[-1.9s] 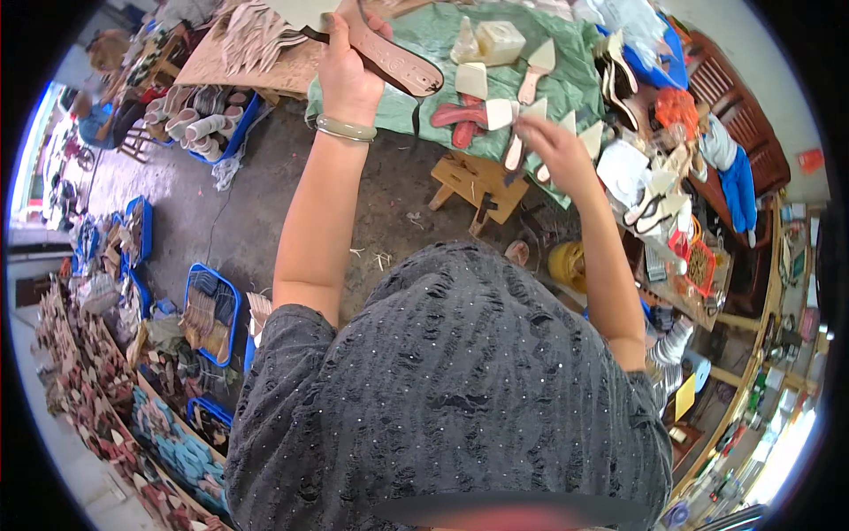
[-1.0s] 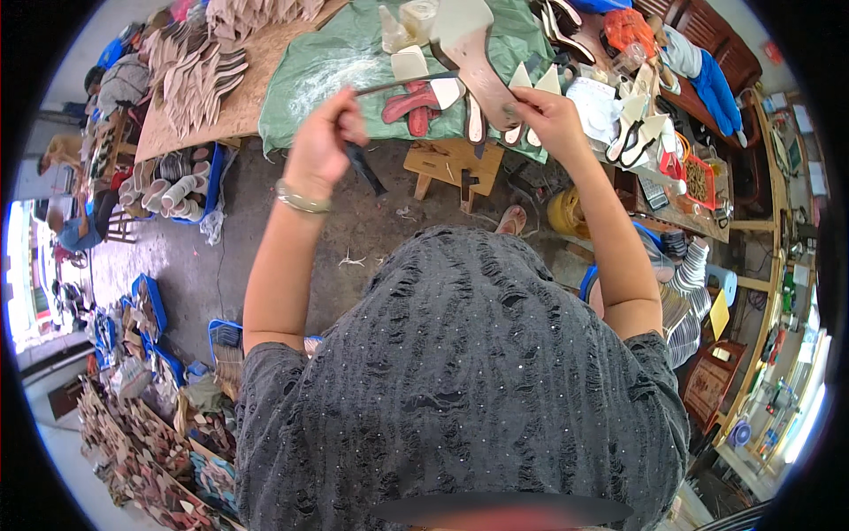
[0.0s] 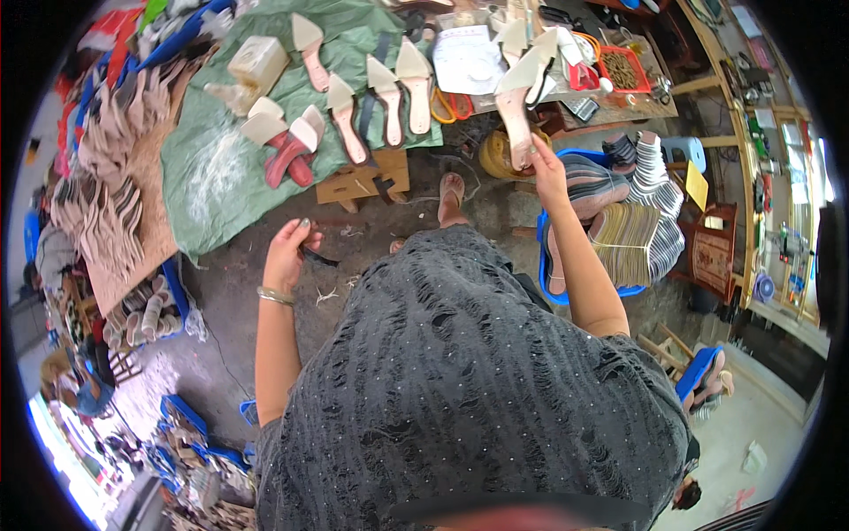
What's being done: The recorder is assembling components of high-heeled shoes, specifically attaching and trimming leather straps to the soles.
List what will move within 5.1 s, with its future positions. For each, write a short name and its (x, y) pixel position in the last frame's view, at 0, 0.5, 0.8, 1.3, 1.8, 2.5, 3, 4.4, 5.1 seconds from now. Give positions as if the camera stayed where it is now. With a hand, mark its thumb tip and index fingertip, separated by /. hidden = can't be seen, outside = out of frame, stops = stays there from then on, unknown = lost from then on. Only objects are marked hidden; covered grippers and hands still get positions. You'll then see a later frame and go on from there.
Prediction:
pink insole with cream pointed toe: (515, 106) (582, 72) (572, 58) (564, 60) (555, 63) (562, 54) stops
dark brown leather strip: (313, 242) (400, 172) (442, 150) (477, 108) (490, 89) (473, 84) (421, 133) (509, 97) (511, 141)
left hand: (303, 221)/(309, 222) (392, 183)/(394, 179) (435, 155)/(435, 155) (460, 117)/(462, 118) (483, 105)/(484, 101) (470, 107)/(471, 101) (410, 149)/(420, 152) (404, 77)/(387, 58) (405, 78)/(409, 69)
right hand: (531, 152)/(527, 137) (571, 101)/(571, 92) (567, 80)/(571, 70) (573, 83)/(576, 76) (563, 87)/(561, 86) (538, 95)/(523, 100) (472, 36)/(464, 30) (529, 115)/(524, 104) (511, 145)/(504, 138)

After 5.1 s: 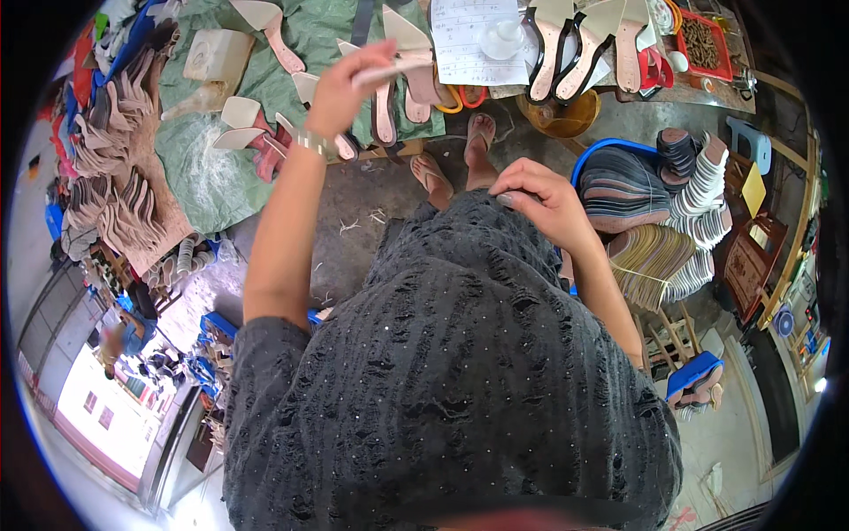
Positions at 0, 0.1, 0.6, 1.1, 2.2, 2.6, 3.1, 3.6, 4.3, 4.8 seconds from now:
dark brown leather strip: (511, 196) (501, 199) (447, 177) (373, 188) (295, 281) (282, 292) (236, 304) (227, 286) (228, 288) (239, 300)
pink insole with cream pointed toe: (395, 69) (393, 133) (336, 185) (335, 232) (264, 311) (248, 319) (218, 331) (213, 335) (209, 356) (214, 359)
left hand: (384, 73)/(390, 58) (388, 135)/(391, 120) (290, 147)/(312, 125) (281, 197)/(300, 170) (208, 297)/(220, 266) (193, 310)/(189, 261) (178, 342)/(181, 272) (161, 348)/(163, 269) (174, 363)/(181, 311) (177, 367)/(181, 312)
right hand: (510, 202)/(502, 193) (503, 200)/(494, 191) (459, 182)/(450, 175) (367, 175)/(361, 162) (265, 266)/(261, 250) (243, 276)/(242, 259) (184, 297)/(186, 283) (207, 290)/(191, 264) (238, 290)/(243, 284) (241, 303)/(247, 297)

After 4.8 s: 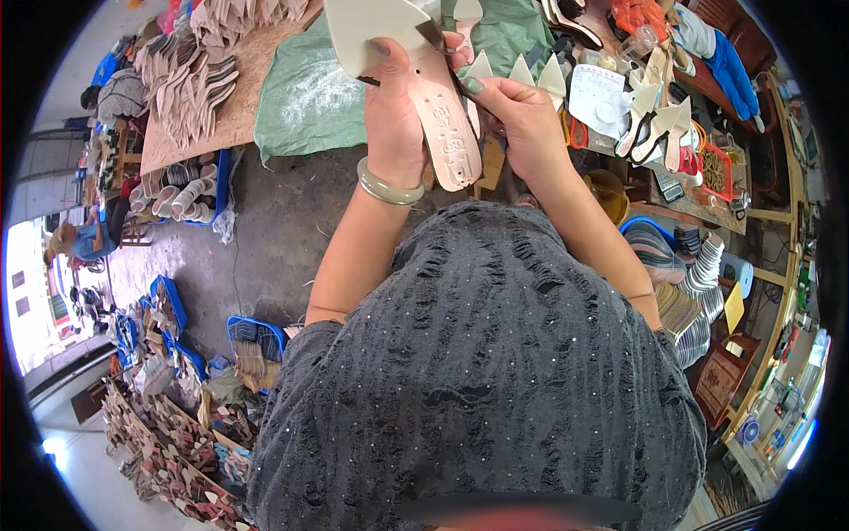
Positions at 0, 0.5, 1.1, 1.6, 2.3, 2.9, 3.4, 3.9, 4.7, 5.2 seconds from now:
dark brown leather strip: (459, 88) (470, 104) (490, 126) (489, 157) (495, 112) (443, 149) (459, 148) (508, 62) outside (391, 8)
pink insole with cream pointed toe: (424, 80) (441, 80) (471, 106) (465, 127) (430, 83) (394, 123) (452, 148) (435, 117) (446, 88) (440, 106)
left hand: (373, 44)/(435, 31) (408, 48)/(452, 39) (447, 59)/(486, 41) (473, 94)/(510, 102) (435, 56)/(455, 46) (384, 96)/(412, 87) (456, 152)/(454, 125) (483, 104)/(478, 103) (427, 25)/(451, 21) (442, 50)/(448, 52)
right hand: (473, 85)/(460, 96) (478, 98)/(464, 105) (486, 90)/(480, 97) (490, 96)/(495, 97) (519, 125)/(512, 115) (470, 168)/(465, 159) (481, 143)/(481, 135) (541, 51)/(533, 37) (470, 75)/(465, 62) (463, 88)/(454, 75)

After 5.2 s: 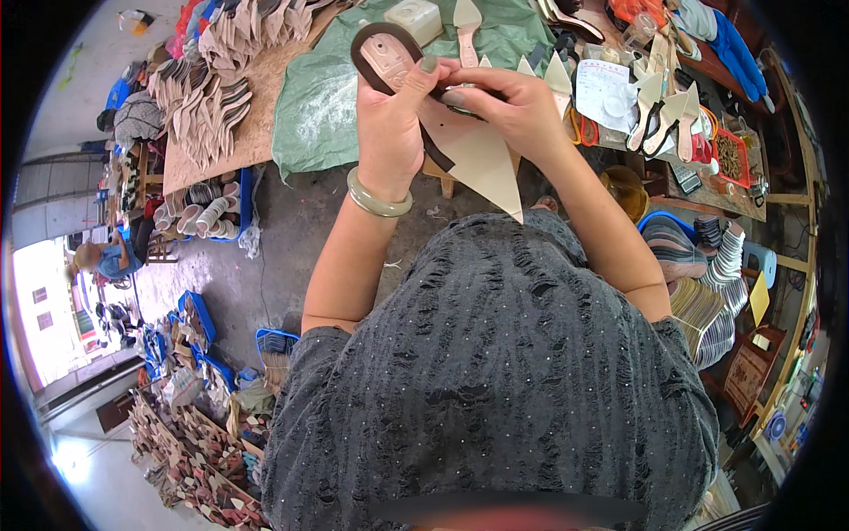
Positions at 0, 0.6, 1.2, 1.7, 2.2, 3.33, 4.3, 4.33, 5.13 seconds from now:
dark brown leather strip: (378, 27) (362, 34) (360, 33) (358, 29) (334, 35) (446, 110) (373, 32) (373, 32) (402, 64)
pink insole with cream pointed toe: (435, 117) (427, 132) (429, 132) (427, 129) (415, 133) (435, 124) (445, 137) (446, 137) (454, 127)
left hand: (430, 63)/(438, 63) (403, 71)/(416, 75) (426, 91)/(431, 86) (416, 84)/(426, 95) (396, 87)/(405, 90) (446, 76)/(433, 73) (449, 98)/(441, 93) (451, 96)/(442, 92) (440, 90)/(448, 65)
right hand: (457, 96)/(447, 85) (458, 125)/(454, 113) (451, 122)/(447, 111) (465, 110)/(456, 109) (470, 110)/(459, 118) (475, 130)/(478, 131) (482, 156)/(474, 128) (482, 157)/(474, 128) (478, 120)/(468, 123)

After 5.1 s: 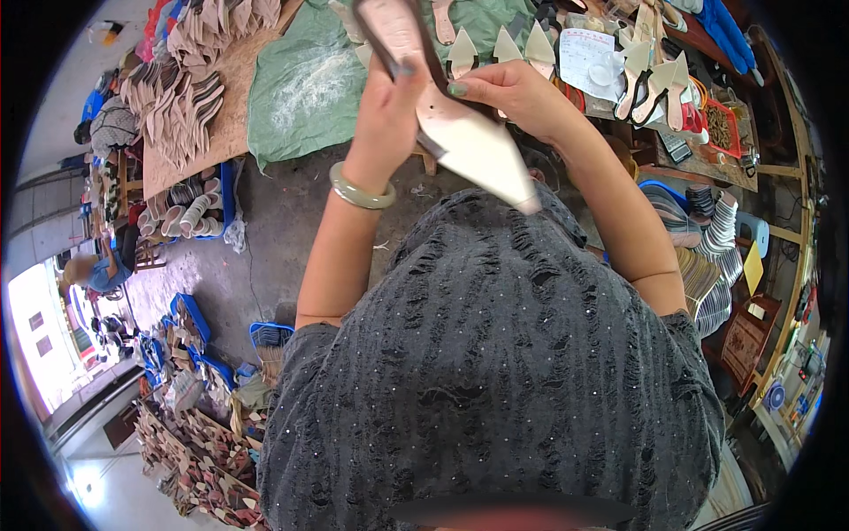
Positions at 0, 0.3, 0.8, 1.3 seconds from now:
dark brown leather strip: (371, 37) (356, 44) (347, 34) (368, 40)
pink insole with cream pointed toe: (431, 100) (425, 94) (421, 79) (423, 83)
left hand: (413, 59)/(421, 35) (440, 100)/(452, 72) (435, 81)/(458, 61) (434, 82)/(453, 64)
right hand: (457, 90)/(447, 95) (457, 72)/(440, 74) (486, 86)/(476, 103) (476, 99)/(463, 102)

